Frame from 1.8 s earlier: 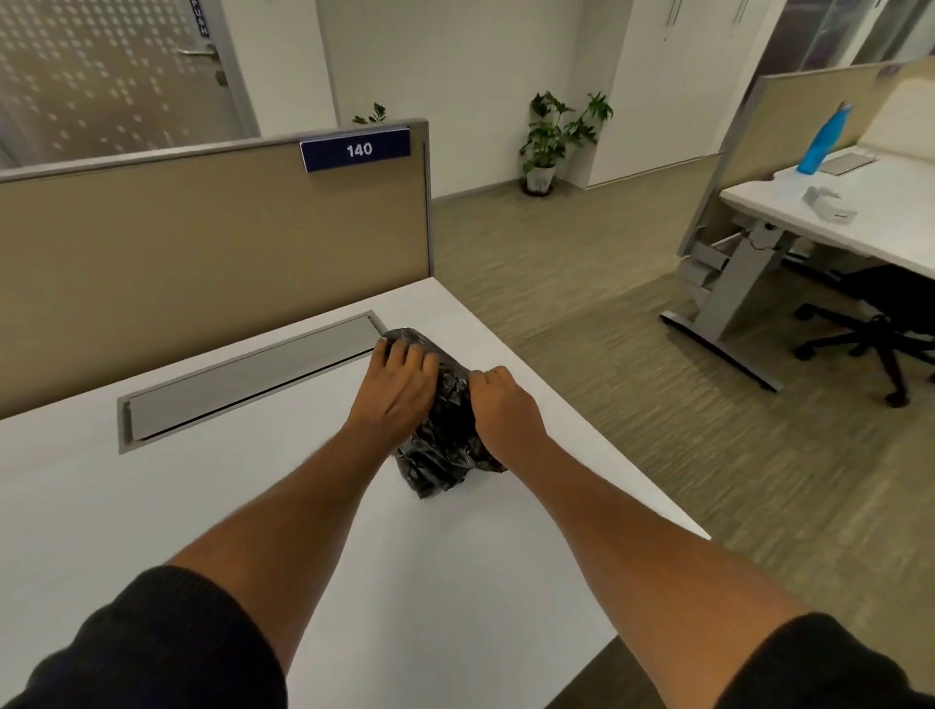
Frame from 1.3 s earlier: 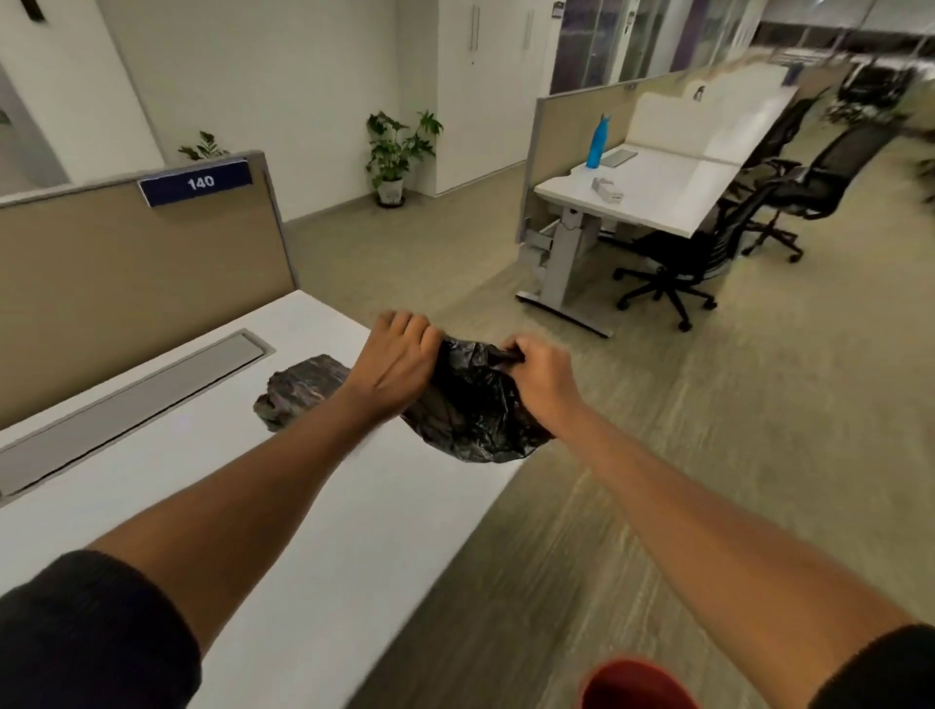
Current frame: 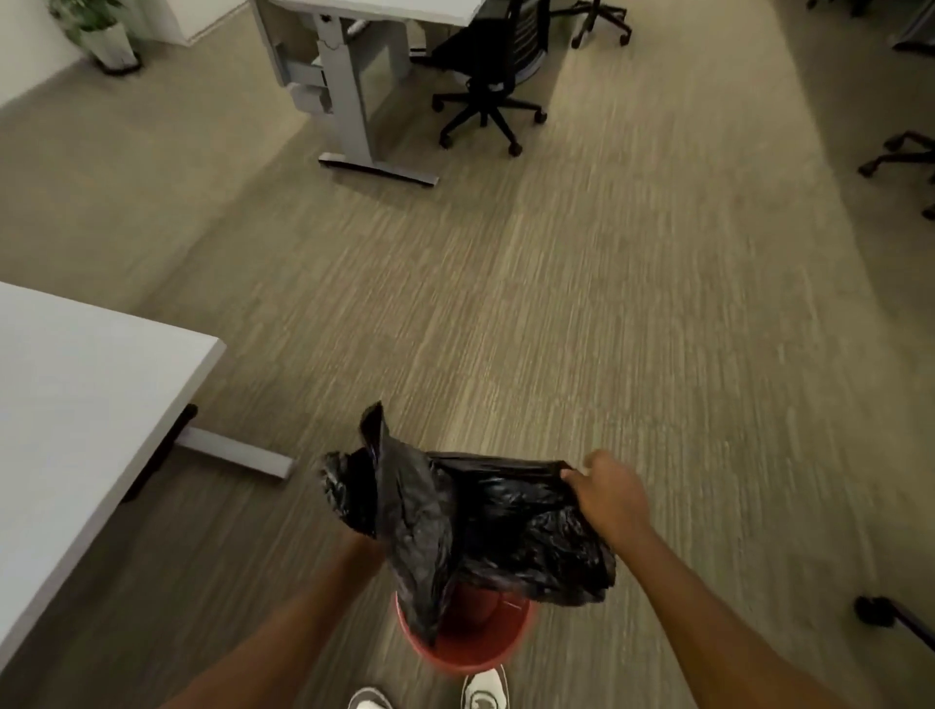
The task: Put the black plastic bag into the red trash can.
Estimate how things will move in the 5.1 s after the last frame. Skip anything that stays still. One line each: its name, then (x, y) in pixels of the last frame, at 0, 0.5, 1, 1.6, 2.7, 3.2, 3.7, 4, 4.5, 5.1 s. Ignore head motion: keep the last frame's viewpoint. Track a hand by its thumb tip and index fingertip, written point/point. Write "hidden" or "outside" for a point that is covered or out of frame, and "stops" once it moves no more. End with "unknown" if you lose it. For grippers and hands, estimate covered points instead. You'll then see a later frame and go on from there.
black plastic bag: (467, 523) (456, 537) (506, 553) (486, 587) (478, 601) (470, 631) (472, 575) (477, 563) (479, 579) (467, 576)
right hand: (563, 465)/(581, 482) (459, 536)/(461, 540) (605, 482)/(591, 489) (546, 554)/(532, 558) (454, 630)/(485, 574) (515, 600)/(513, 594) (506, 534)/(513, 526) (514, 513)/(524, 532) (524, 543)/(530, 552) (515, 563)/(533, 580)

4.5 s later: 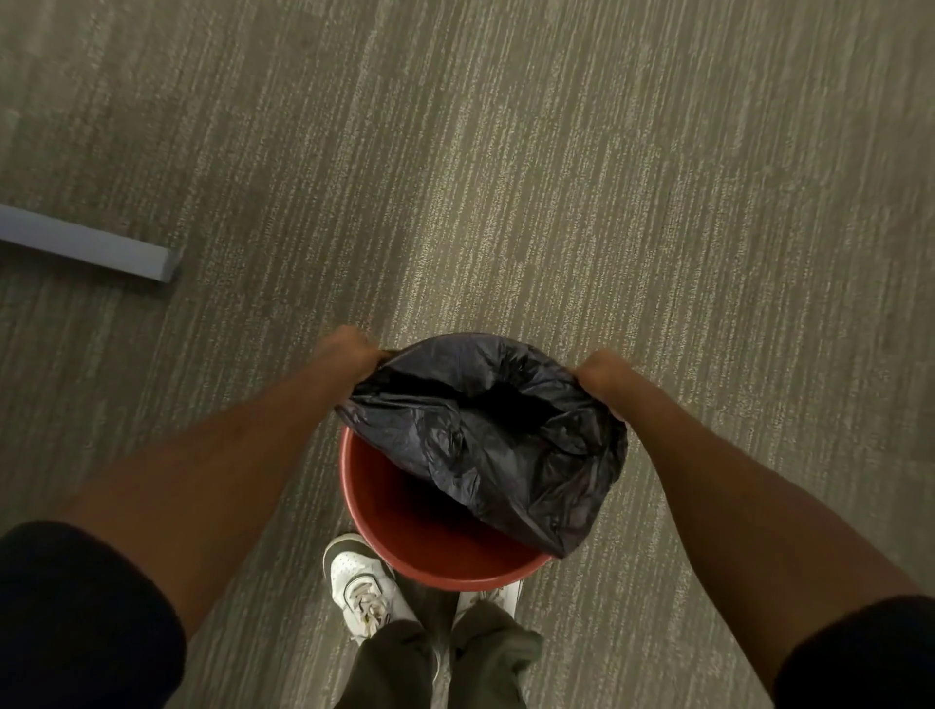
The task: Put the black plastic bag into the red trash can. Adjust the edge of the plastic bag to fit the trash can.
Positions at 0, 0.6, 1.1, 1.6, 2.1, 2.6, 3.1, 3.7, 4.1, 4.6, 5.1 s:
black plastic bag: (489, 436) (470, 438) (467, 456) (460, 467) (460, 464) (446, 463) (453, 455) (456, 449) stops
red trash can: (467, 468) (467, 468) (467, 468) (467, 468) (467, 468) (467, 468) (454, 459) (455, 454) (456, 453) (463, 456) (454, 454)
left hand: (387, 356)/(372, 368) (379, 391)/(289, 418) (344, 448)/(356, 443) (367, 427)/(383, 431) (343, 520)/(347, 494) (320, 521)/(338, 488) (315, 496)/(342, 493) (295, 425)/(352, 438) (354, 374)/(354, 396) (369, 370)/(374, 388) (376, 478)/(311, 495)
right hand: (568, 376)/(580, 392) (560, 418)/(586, 439) (567, 557)/(558, 561) (563, 576)/(552, 579) (511, 611)/(509, 584) (498, 573)/(500, 561) (470, 596)/(471, 569) (486, 578)/(490, 547) (599, 451)/(581, 450) (599, 440)/(592, 453) (442, 439)/(428, 444)

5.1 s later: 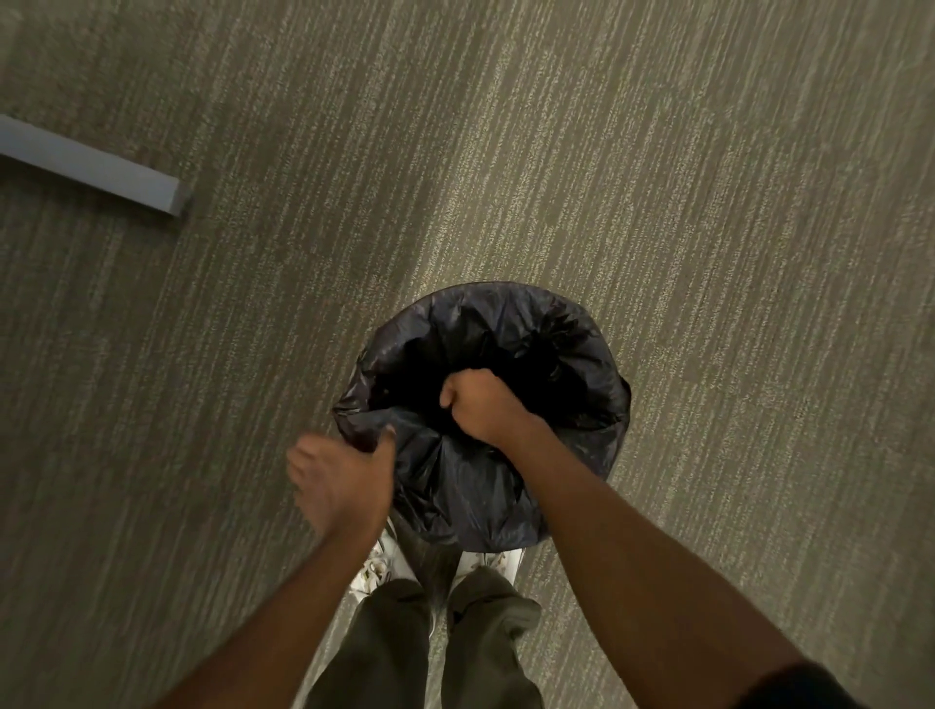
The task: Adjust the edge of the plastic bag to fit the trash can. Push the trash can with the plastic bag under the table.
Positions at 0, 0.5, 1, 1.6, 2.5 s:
black plastic bag: (484, 412) (492, 407) (489, 415) (470, 424) (134, 385)
red trash can: (486, 415) (481, 411) (475, 422) (438, 432) (21, 411)
left hand: (393, 435)/(324, 448) (400, 437)/(393, 436) (372, 435)/(383, 450) (364, 453)/(350, 465) (63, 487)/(12, 501)
right hand: (464, 401)/(447, 406) (470, 427)/(478, 423) (498, 414)/(521, 433) (582, 387)/(587, 378) (201, 285)/(208, 269)

